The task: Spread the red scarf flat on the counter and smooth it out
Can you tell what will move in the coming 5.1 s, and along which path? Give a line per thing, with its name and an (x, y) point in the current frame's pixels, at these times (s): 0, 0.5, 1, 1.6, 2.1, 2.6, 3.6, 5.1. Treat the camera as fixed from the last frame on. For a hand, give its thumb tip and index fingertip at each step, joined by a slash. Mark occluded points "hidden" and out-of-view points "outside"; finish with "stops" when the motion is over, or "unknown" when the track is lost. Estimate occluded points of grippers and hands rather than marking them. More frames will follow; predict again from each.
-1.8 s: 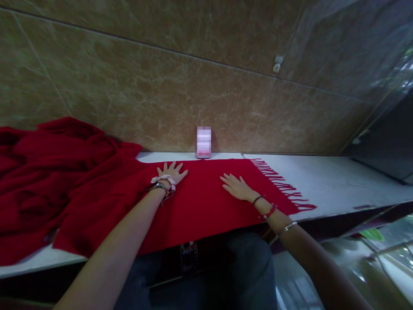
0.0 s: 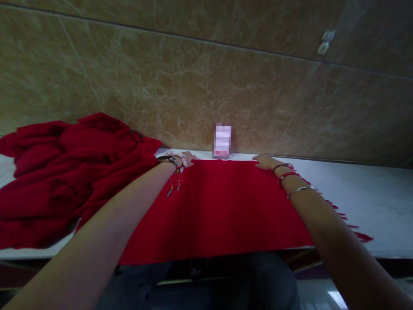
red fringed scarf: (210, 207) (212, 207) (203, 206) (207, 211) (201, 188) (203, 188) (202, 190) (199, 197)
left hand: (195, 163)/(195, 160) (185, 165)/(185, 160) (159, 165)/(157, 164) (193, 206)/(196, 188) (184, 183)/(188, 172) (190, 196)/(194, 182) (185, 183)/(188, 181) (177, 216)/(178, 215)
right hand: (256, 164)/(251, 159) (259, 165)/(257, 162) (296, 171)/(294, 173) (262, 201)/(258, 187) (236, 185)/(234, 176) (243, 192)/(240, 180) (243, 189)/(236, 185) (252, 213)/(251, 214)

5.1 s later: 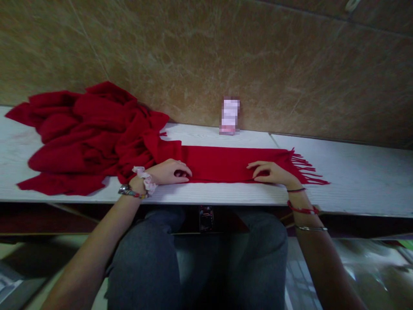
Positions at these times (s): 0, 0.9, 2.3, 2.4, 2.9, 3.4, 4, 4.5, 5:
red fringed scarf: (208, 164) (209, 164) (217, 152) (217, 153) (214, 145) (216, 145) (214, 146) (212, 149) (210, 147)
left hand: (190, 177)/(191, 178) (198, 182)/(200, 183) (208, 164)/(216, 158) (207, 163)/(215, 157) (222, 160)/(224, 153) (222, 159)/(225, 153) (228, 173)/(231, 160) (226, 170)/(234, 163) (226, 163)/(233, 162)
right hand: (255, 178)/(254, 179) (253, 182)/(253, 183) (264, 160)/(261, 157) (262, 158)/(260, 156) (265, 159)/(261, 159) (273, 158)/(268, 158) (284, 170)/(276, 171) (282, 163)/(276, 162) (281, 161)/(276, 162)

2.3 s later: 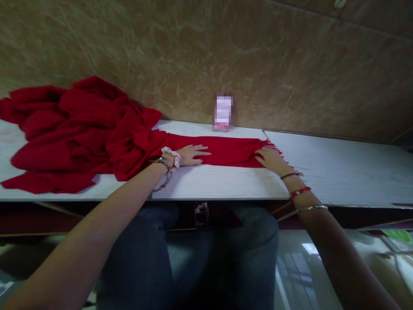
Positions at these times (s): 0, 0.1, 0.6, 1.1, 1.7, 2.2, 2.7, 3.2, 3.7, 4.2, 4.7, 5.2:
red fringed scarf: (210, 150) (210, 150) (207, 143) (209, 142) (207, 144) stops
left hand: (202, 161)/(210, 155) (200, 160)/(208, 154) (215, 157)/(218, 151) (215, 157)/(218, 150) (221, 170)/(224, 157) (219, 167)/(227, 160) (219, 160)/(226, 159) (218, 160)/(230, 159) (217, 162)/(223, 162) (212, 162)/(215, 163) (215, 166)/(225, 160) (218, 161)/(232, 160)
right hand: (256, 157)/(253, 154) (255, 155)/(253, 153) (257, 155)/(254, 156) (265, 155)/(260, 154) (275, 166)/(268, 167) (274, 159)/(268, 159) (273, 158)/(268, 159) (274, 159)/(270, 160) (278, 151)/(273, 152) (284, 164)/(279, 165) (283, 178)/(277, 178) (264, 160)/(257, 160)

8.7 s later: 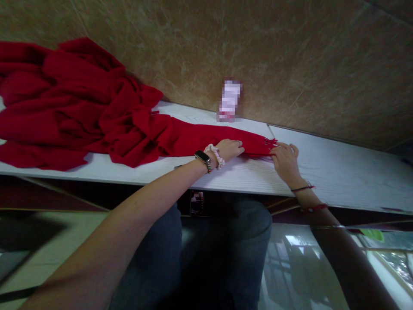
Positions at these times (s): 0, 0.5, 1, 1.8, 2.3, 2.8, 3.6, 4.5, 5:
left hand: (238, 151)/(240, 152) (241, 155)/(243, 156) (259, 175)/(261, 167) stops
right hand: (272, 154)/(267, 155) (271, 162)/(266, 165) (273, 168)/(263, 167) (261, 148)/(254, 145) (256, 145)/(248, 143) (260, 141)/(256, 133) (271, 168)/(263, 166) (272, 168)/(267, 169) (273, 171)/(266, 174)

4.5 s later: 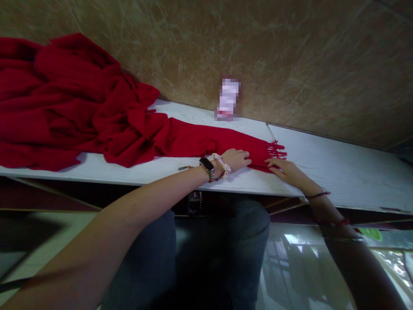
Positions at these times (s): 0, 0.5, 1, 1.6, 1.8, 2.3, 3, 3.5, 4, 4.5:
left hand: (246, 164)/(248, 164) (244, 162)/(256, 165) (240, 159)/(252, 160) (255, 164)/(256, 160) (252, 158)/(253, 159) (250, 170)/(250, 172) (262, 157)/(265, 159) (254, 149)/(257, 143) (256, 155)/(258, 144) (244, 164)/(254, 163)
right hand: (270, 168)/(266, 169) (271, 171)/(264, 174) (269, 169)/(262, 170) (271, 160)/(265, 159) (272, 160)/(266, 159) (271, 173)/(264, 173) (272, 171)/(267, 171) (271, 170)/(266, 171) (274, 166)/(267, 169) (275, 167)/(270, 168)

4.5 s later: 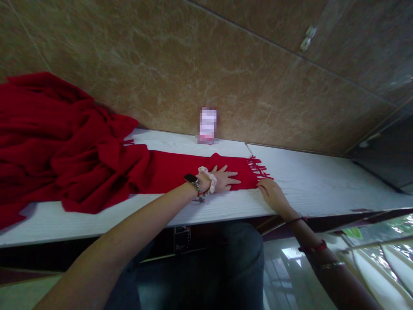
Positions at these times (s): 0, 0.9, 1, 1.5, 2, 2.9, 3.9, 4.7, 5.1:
left hand: (231, 187)/(240, 185) (236, 185)/(238, 189) (232, 181)/(235, 182) (229, 184)/(230, 171) unknown
right hand: (260, 186)/(255, 188) (260, 186)/(256, 188) (260, 186)/(256, 187) (261, 189)/(257, 190) (237, 172)/(235, 164) (240, 168)/(237, 161) (240, 167)/(237, 161) (241, 167)/(238, 162) (229, 173)/(224, 163)

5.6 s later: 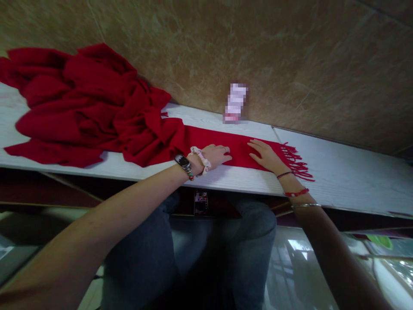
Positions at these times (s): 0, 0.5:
right hand: (250, 154)/(246, 145) (257, 167)/(253, 160)

